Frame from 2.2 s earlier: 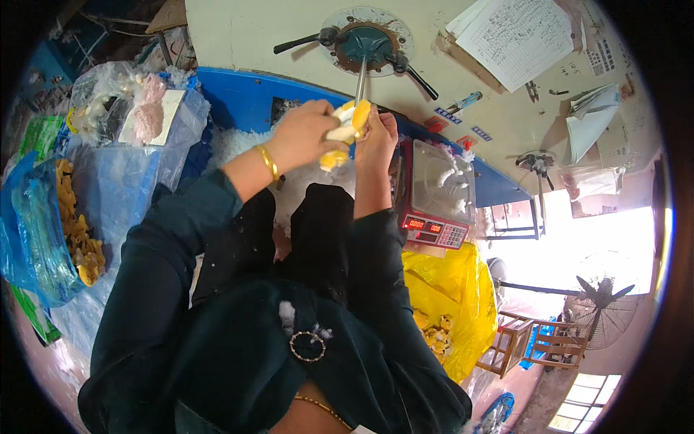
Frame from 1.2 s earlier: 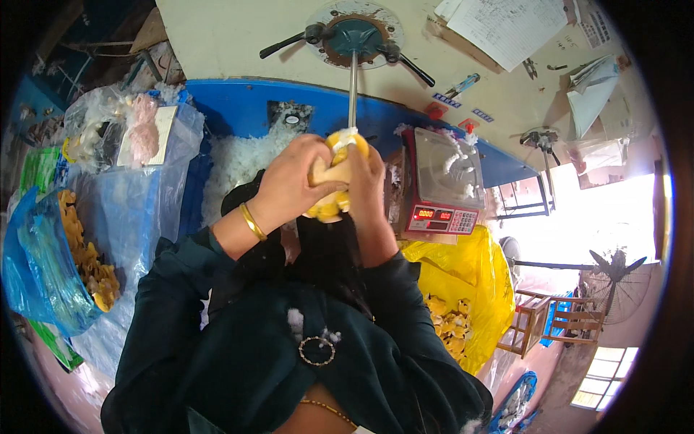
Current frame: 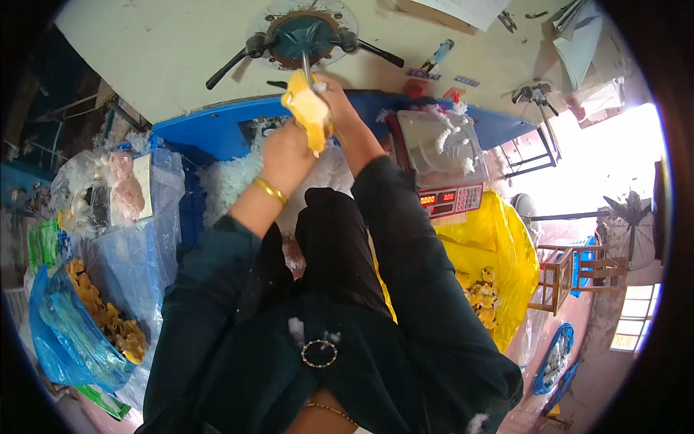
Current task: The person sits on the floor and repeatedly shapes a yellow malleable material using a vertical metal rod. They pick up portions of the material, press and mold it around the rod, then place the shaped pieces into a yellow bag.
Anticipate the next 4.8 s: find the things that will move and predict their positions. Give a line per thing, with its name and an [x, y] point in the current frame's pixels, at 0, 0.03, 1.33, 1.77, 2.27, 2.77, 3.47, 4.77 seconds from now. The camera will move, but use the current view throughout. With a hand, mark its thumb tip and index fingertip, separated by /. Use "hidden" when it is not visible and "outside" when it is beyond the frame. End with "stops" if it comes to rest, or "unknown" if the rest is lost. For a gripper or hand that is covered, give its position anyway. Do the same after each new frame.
yellow plush toy: [308, 109] [307, 108] [308, 128] [309, 128] [316, 120] [315, 141] [314, 168] [442, 154]
left hand: [318, 140]/[312, 135] [317, 134]/[312, 128] [295, 138]/[299, 149] [291, 135]/[296, 131] [323, 110]/[333, 117] [314, 120]/[322, 128] [321, 144]/[331, 156] [274, 221]/[283, 229]
right hand: [306, 91]/[295, 86] [304, 89]/[294, 83] [331, 91]/[323, 92] [335, 92]/[336, 93] [299, 103]/[299, 99] [304, 104]/[301, 105] [306, 126]/[308, 122] [456, 169]/[469, 148]

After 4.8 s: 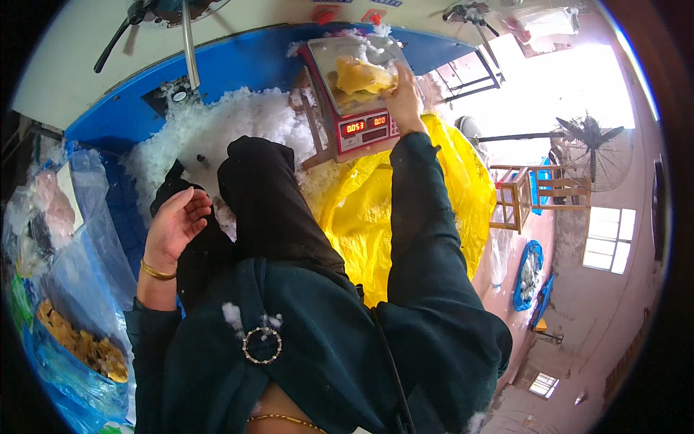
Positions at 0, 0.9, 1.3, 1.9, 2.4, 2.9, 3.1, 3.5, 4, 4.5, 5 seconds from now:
yellow plush toy skin: hidden [103, 337] [70, 276] [173, 177] [213, 183] [233, 70] [238, 79] [200, 80] [187, 107] [177, 106] [197, 103]
left hand: [187, 189]/[199, 194] [110, 352]/[99, 349] [71, 293]/[60, 292] [127, 182]/[126, 166] [201, 184]/[198, 175] [201, 86]/[196, 76] [195, 83]/[204, 67] [154, 101]/[156, 96] [177, 76]/[168, 94] [170, 62]/[158, 77] [178, 79]/[162, 95]
right hand: [384, 91]/[395, 67] [416, 157]/[418, 156] [324, 119]/[321, 108] [176, 185]/[172, 173] [228, 185]/[223, 173] [251, 77]/[258, 69] [254, 87]/[260, 79] [206, 110]/[208, 105] [190, 119]/[205, 106] [164, 115]/[191, 103] [198, 99]/[208, 91]

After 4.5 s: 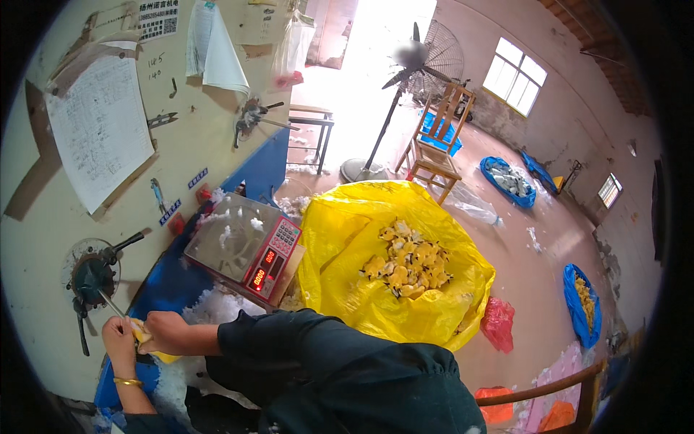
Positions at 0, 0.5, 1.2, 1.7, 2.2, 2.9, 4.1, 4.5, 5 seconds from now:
yellow plush toy skin: [150, 342] [159, 334] [153, 342] [154, 343] [150, 326] [172, 362] [177, 346] [143, 333] [140, 324]
left hand: [124, 318]/[125, 330] [136, 326]/[135, 340] [130, 323]/[138, 343] [130, 323]/[142, 345] [150, 338]/[142, 344] [168, 361]/[167, 353] [184, 361]/[174, 353] [142, 340]/[141, 340] [141, 333]/[137, 337]
right hand: [145, 352]/[155, 336] [156, 331]/[158, 323] [151, 346]/[148, 327] [142, 331]/[144, 326] [120, 294]/[126, 299] [168, 339]/[160, 339] [194, 351]/[176, 338] [152, 331]/[140, 320] [141, 316]/[132, 308]

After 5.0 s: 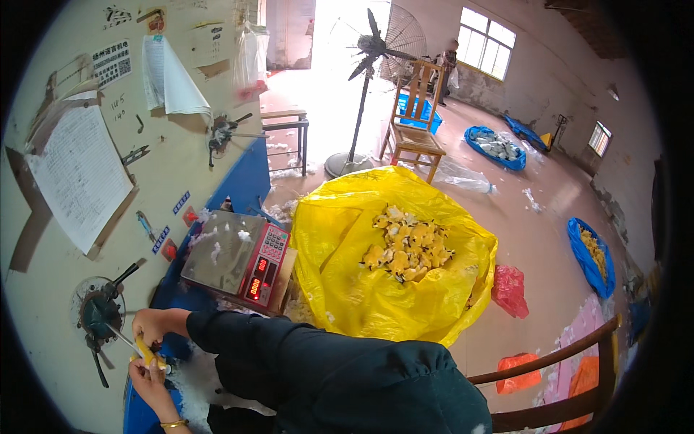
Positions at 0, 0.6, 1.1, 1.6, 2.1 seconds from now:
yellow plush toy skin: [149, 354] [151, 359] [153, 359] [159, 366] [172, 375]
left hand: [149, 361]/[147, 365] [155, 362]/[151, 368] [159, 368]/[154, 366] [171, 380]/[160, 375] [191, 393]/[176, 389]
right hand: [148, 345]/[138, 340] [145, 353]/[152, 347] [132, 332]/[138, 344] [140, 337]/[147, 347] [166, 378]/[175, 368]

